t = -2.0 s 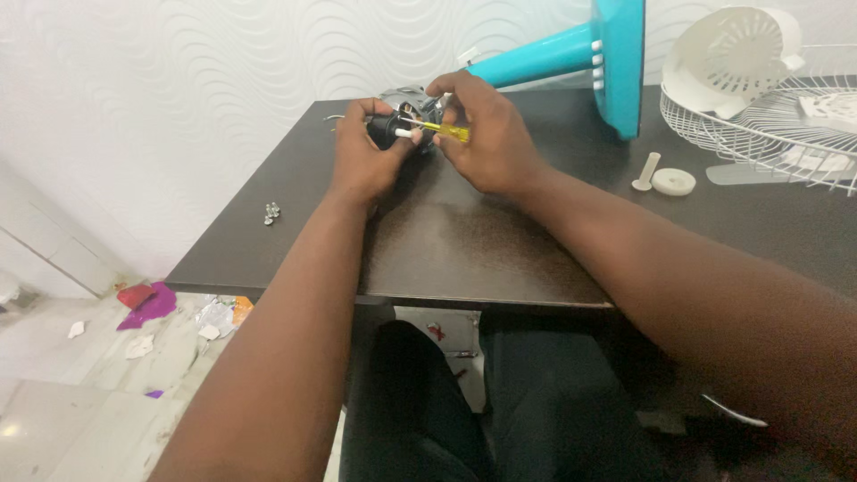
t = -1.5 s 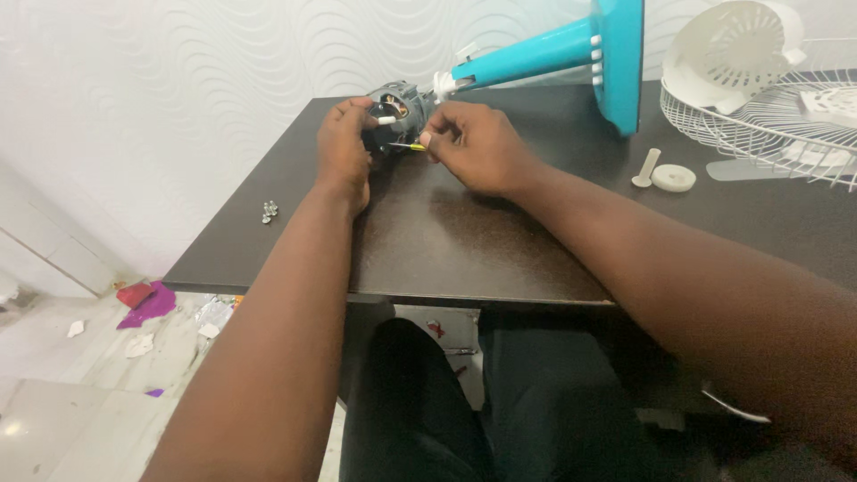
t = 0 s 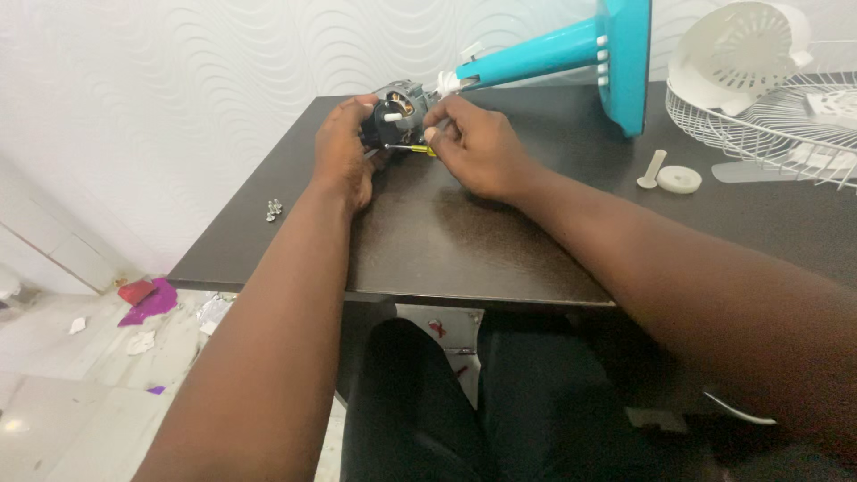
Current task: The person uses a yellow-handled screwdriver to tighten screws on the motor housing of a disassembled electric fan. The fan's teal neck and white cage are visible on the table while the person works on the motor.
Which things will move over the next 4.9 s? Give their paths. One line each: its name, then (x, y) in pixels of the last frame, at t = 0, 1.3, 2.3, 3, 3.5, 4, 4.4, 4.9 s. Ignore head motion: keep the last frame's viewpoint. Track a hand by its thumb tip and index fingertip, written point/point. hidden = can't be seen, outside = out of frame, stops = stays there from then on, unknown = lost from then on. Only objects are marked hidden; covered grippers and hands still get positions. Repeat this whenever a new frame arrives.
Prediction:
yellow-handled screwdriver: (422, 149) (447, 112) (441, 115) (443, 119) (433, 95) (450, 136) (454, 122) (449, 119)
grey and black fan motor: (395, 114) (403, 116) (403, 115) (403, 111) (407, 119) (416, 114) (404, 113) (404, 109)
left hand: (365, 110)/(372, 98) (396, 125)/(380, 101) (402, 126)/(386, 100) (410, 131)/(395, 111) (412, 135)/(398, 113) (410, 135)/(402, 117) (379, 108)/(374, 108) (411, 127)/(389, 114)
right hand: (426, 137)/(428, 123) (440, 121)/(447, 104) (437, 125)/(436, 108) (435, 128)/(436, 117) (429, 118)/(430, 97) (440, 153)/(436, 140) (450, 127)/(450, 122) (447, 119)/(447, 114)

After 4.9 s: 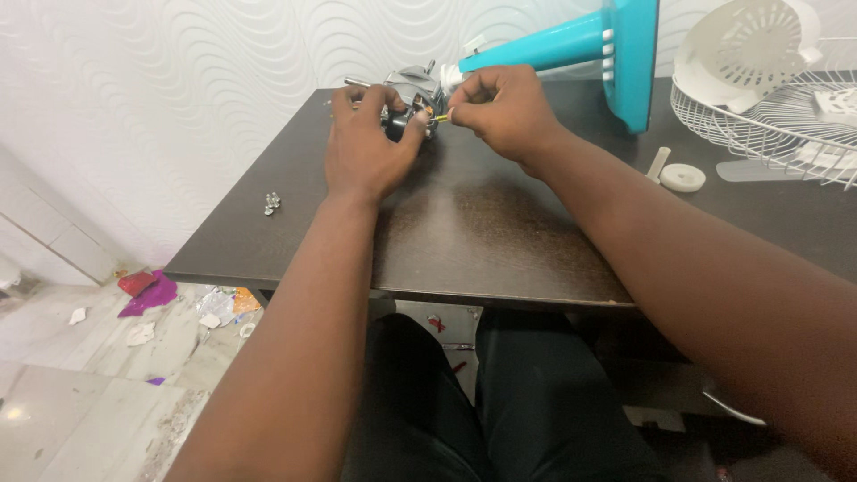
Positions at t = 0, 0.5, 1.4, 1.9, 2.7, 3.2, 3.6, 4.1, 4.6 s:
yellow-handled screwdriver: (455, 115) (458, 118) (450, 108) (436, 101) hidden hidden (454, 109) (457, 109) (461, 108)
grey and black fan motor: (410, 104) (413, 103) (409, 106) (411, 112) (395, 120) (408, 112) (419, 106) (412, 104) (420, 103)
left hand: (417, 123)/(395, 110) (416, 124)/(405, 108) (396, 108)/(371, 101) (404, 102)/(389, 113) (405, 115)/(399, 105) (422, 120)/(414, 100) (411, 108)/(397, 112) (413, 107)/(400, 109) (407, 100)/(393, 99)
right hand: (453, 115)/(453, 110) (459, 113)/(463, 109) (457, 97)/(461, 99) (439, 103)/(446, 91) (398, 95)/(405, 83) (407, 107)/(406, 95) (461, 112)/(468, 106) (436, 137)/(439, 124) (467, 112)/(471, 110)

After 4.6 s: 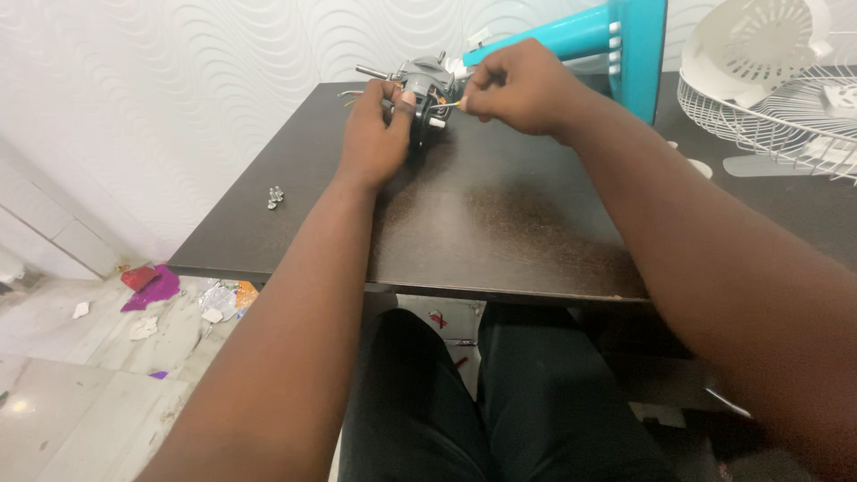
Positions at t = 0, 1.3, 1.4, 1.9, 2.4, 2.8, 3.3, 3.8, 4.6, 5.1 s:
yellow-handled screwdriver: (463, 103) (490, 104) (489, 105) (481, 111) (472, 116) (471, 122) (468, 127) (462, 134) (459, 141) (446, 155)
grey and black fan motor: (422, 98) (404, 104) (402, 102) (395, 101) stops
small metal screw: hidden (458, 106) (455, 111) (443, 117) (440, 124) (449, 127) (446, 131) (440, 137) hidden hidden
left hand: (409, 95)/(396, 94) (396, 93)/(369, 103) (393, 92)/(366, 104) (388, 95)/(358, 104) (389, 98)/(357, 106) (387, 97)/(358, 105) (374, 93)/(338, 94) (428, 140)/(413, 146) (429, 154)/(414, 151) (428, 159)/(411, 152)
right hand: (469, 107)/(474, 105) (514, 104)/(506, 96) (513, 103)/(504, 97) (505, 110)/(493, 100) (496, 118)/(483, 108) (493, 123)/(481, 112) (492, 127)/(480, 118) (489, 138)/(476, 127) (475, 147)/(473, 134) (461, 160)/(460, 153)

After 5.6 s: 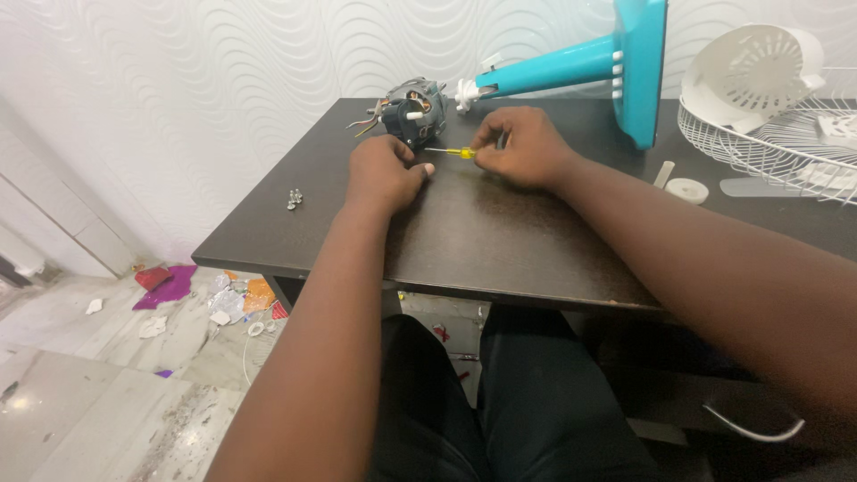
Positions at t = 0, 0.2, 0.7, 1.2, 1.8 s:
left hand: (428, 171)/(406, 162) (431, 173)/(421, 171) (449, 177)/(431, 175) (428, 161)/(419, 163) (263, 196)/(268, 191)

